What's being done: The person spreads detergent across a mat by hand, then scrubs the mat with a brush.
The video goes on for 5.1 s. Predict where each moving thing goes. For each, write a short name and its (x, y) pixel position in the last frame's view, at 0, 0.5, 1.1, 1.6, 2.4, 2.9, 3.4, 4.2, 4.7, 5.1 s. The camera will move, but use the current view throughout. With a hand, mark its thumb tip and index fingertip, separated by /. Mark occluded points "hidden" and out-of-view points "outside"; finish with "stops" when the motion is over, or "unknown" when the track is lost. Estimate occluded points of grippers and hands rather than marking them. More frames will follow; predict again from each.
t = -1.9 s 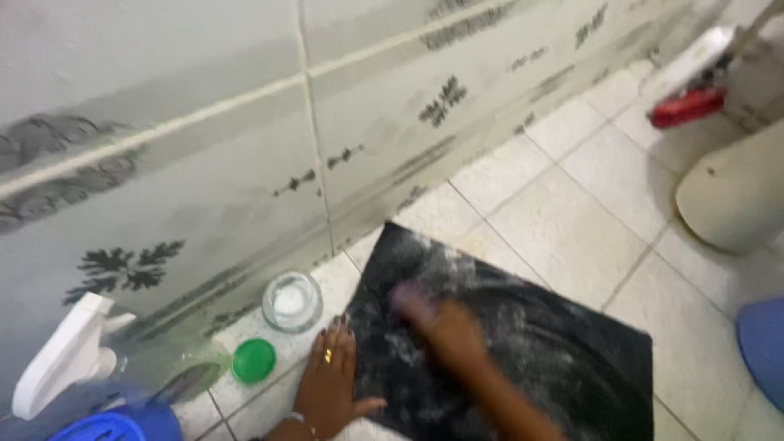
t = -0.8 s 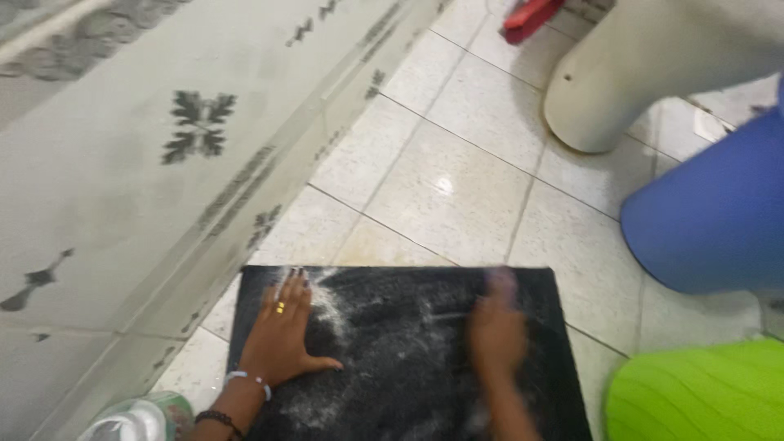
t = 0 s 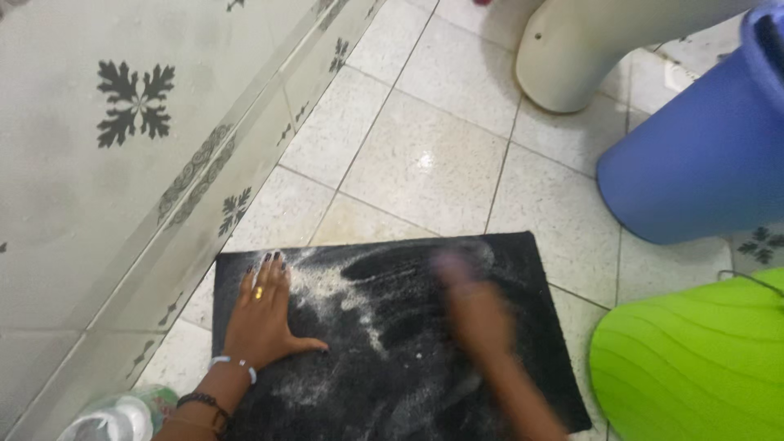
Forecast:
purple scrub brush: (456, 273) (460, 269) (475, 250) (483, 270) (500, 289) (491, 259) (517, 245) (523, 243) (451, 297) (448, 298)
left hand: (325, 350)/(282, 269) (325, 349)/(283, 267) (328, 346)/(282, 268) (323, 346)/(278, 268) (318, 346)/(278, 267) (406, 359)/(371, 277) (406, 366)/(369, 278) (407, 362)/(368, 280) (407, 367)/(372, 279) (353, 359)/(313, 276)
right hand: (452, 273)/(454, 300) (454, 278)/(451, 261) (454, 262)/(468, 233) (436, 279)/(448, 269) (487, 306)/(488, 284) (475, 286)/(468, 262) (493, 256)/(504, 233) (509, 256)/(521, 234) (438, 317)/(448, 292) (437, 313)/(429, 324)

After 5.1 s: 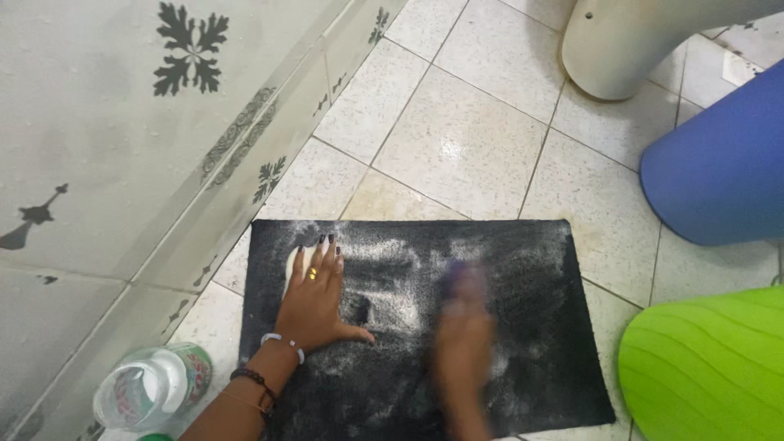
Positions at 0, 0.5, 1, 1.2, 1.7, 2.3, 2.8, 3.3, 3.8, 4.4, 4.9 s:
purple scrub brush: (466, 287) (391, 268) (366, 291) (505, 248) (492, 247) (395, 309) (516, 297) (477, 298) (377, 306) (393, 270) (367, 272)
left hand: (369, 340)/(332, 256) (367, 347)/(331, 257) (361, 344)/(323, 257) (361, 341)/(323, 256) (364, 341)/(323, 256) (362, 337)/(317, 257) (378, 397)/(335, 315) (356, 436)/(296, 353) outside/(273, 375) (343, 435)/(269, 374) (342, 434)/(254, 374)
right hand: (454, 301)/(445, 311) (383, 284)/(387, 260) (374, 305)/(364, 283) (494, 252)/(501, 222) (477, 248)/(486, 227) (391, 334)/(382, 303) (502, 310)/(516, 294) (456, 311)/(466, 314) (375, 326)/(376, 299) (373, 303)/(372, 273) (365, 299)/(358, 267)

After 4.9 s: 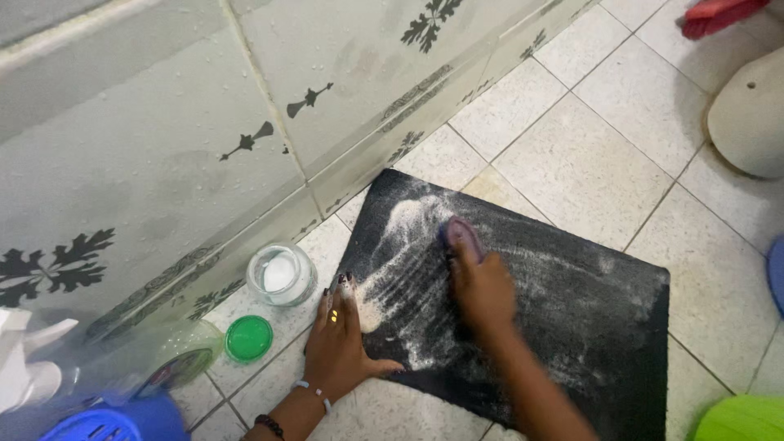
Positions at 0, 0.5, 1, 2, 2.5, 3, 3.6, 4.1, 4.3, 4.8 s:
purple scrub brush: (463, 244) (399, 283) (514, 315) (498, 287) (412, 344) (447, 323) (586, 262) (551, 243) (435, 284) (452, 263)
black rectangular mat: (505, 316) (505, 316) (505, 316) (505, 292) (493, 270) stops
left hand: (399, 370)/(345, 294) (401, 370)/(350, 290) (396, 379)/(359, 303) (413, 404)/(410, 303) (424, 385)/(392, 302) (425, 394)/(387, 305) (428, 386)/(389, 300) (438, 348)/(401, 267) (451, 346)/(413, 258) (451, 344)/(413, 273)
right hand: (455, 266)/(456, 237) (391, 292)/(409, 271) (498, 336)/(524, 304) (490, 311)/(490, 284) (464, 313)/(478, 319) (454, 343)/(448, 320) (577, 269)/(570, 266) (526, 261)/(530, 253) (436, 316)/(427, 287) (464, 289)/(448, 271)

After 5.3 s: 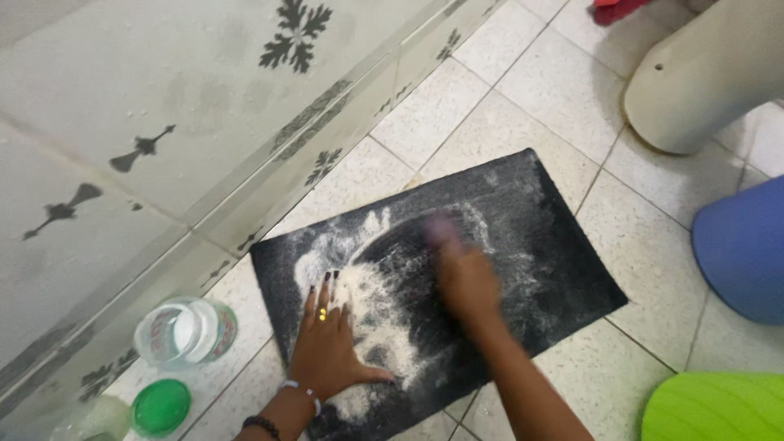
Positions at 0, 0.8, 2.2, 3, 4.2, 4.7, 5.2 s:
purple scrub brush: (445, 236) (476, 260) (537, 359) (540, 320) (391, 367) (489, 295) (453, 290)
left hand: (396, 381)/(344, 302) (375, 424)/(331, 338) outside/(308, 365) outside/(307, 374) outside/(307, 372) outside/(300, 367) outside/(309, 346)
right hand: (439, 253)/(441, 247) (466, 284)/(476, 260) (501, 375)/(500, 358) (519, 325)/(503, 366) (406, 372)/(419, 370) (473, 318)/(472, 307) (442, 310)/(449, 309)

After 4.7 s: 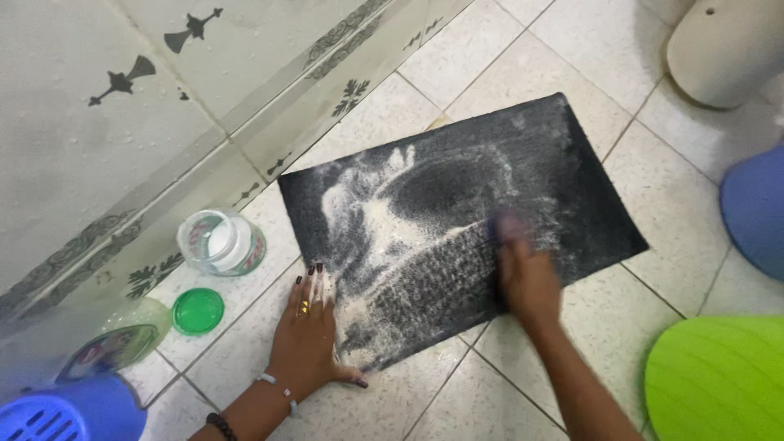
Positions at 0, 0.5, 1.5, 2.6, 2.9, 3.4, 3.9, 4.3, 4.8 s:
purple scrub brush: (512, 234) (477, 226) (451, 243) (448, 273) (381, 325) (412, 266) (443, 234) (455, 244) (398, 313)
black rectangular mat: (453, 220) (453, 220) (452, 248) (456, 284) (455, 272) (450, 276) (450, 276) (450, 276) (471, 280)
left hand: (364, 384)/(325, 290) (363, 360)/(334, 272) (383, 262)/(342, 202) (374, 362)/(323, 290) (367, 388)/(335, 308) (370, 393)/(328, 306) (366, 393)/(328, 295) (363, 328)/(325, 291) (309, 327)/(307, 307)
right hand: (494, 255)/(494, 246) (465, 242)/(471, 245) (438, 271)/(451, 242) (442, 305)/(455, 274) (394, 338)/(409, 334) (410, 271)/(434, 292) (434, 259)/(447, 254) (445, 271)/(455, 248) (401, 327)/(404, 313)

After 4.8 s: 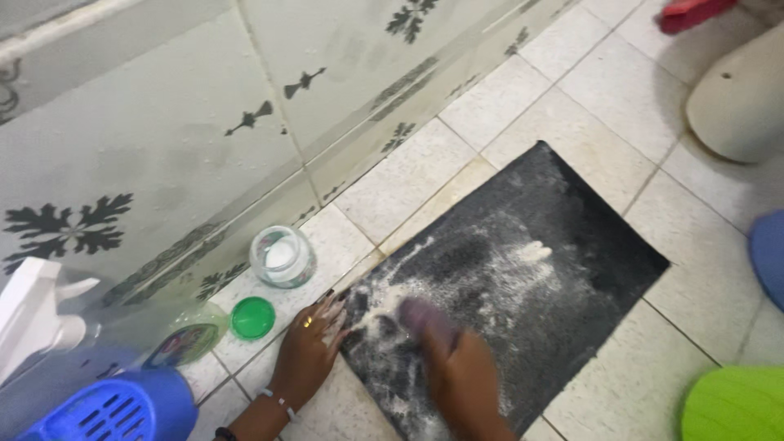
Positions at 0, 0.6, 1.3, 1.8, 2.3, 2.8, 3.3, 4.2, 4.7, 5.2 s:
purple scrub brush: (430, 326) (401, 243) (380, 372) (453, 346) (529, 325) (599, 314) (651, 308) (575, 314) (458, 344) (541, 281)
black rectangular mat: (501, 298) (503, 257) (493, 247) (493, 247) (493, 247) (493, 247) (493, 247) (506, 246) (517, 262) (487, 267)
left hand: (346, 334)/(346, 315) (364, 270)/(359, 264) (361, 254)/(369, 233) (393, 365)/(397, 332) (386, 368)/(394, 327) (380, 362)/(386, 322) (377, 348)/(387, 310) (382, 221)/(377, 229) (441, 132)/(432, 103) (378, 203)/(372, 183)
right hand: (433, 339)/(436, 327) (393, 274)/(398, 247) (383, 398)/(377, 361) (463, 361)/(475, 366) (510, 346)/(514, 336) (558, 326)/(565, 327) (634, 316)/(659, 303) (567, 331)/(563, 296) (466, 376)/(463, 337) (527, 302)/(540, 284)

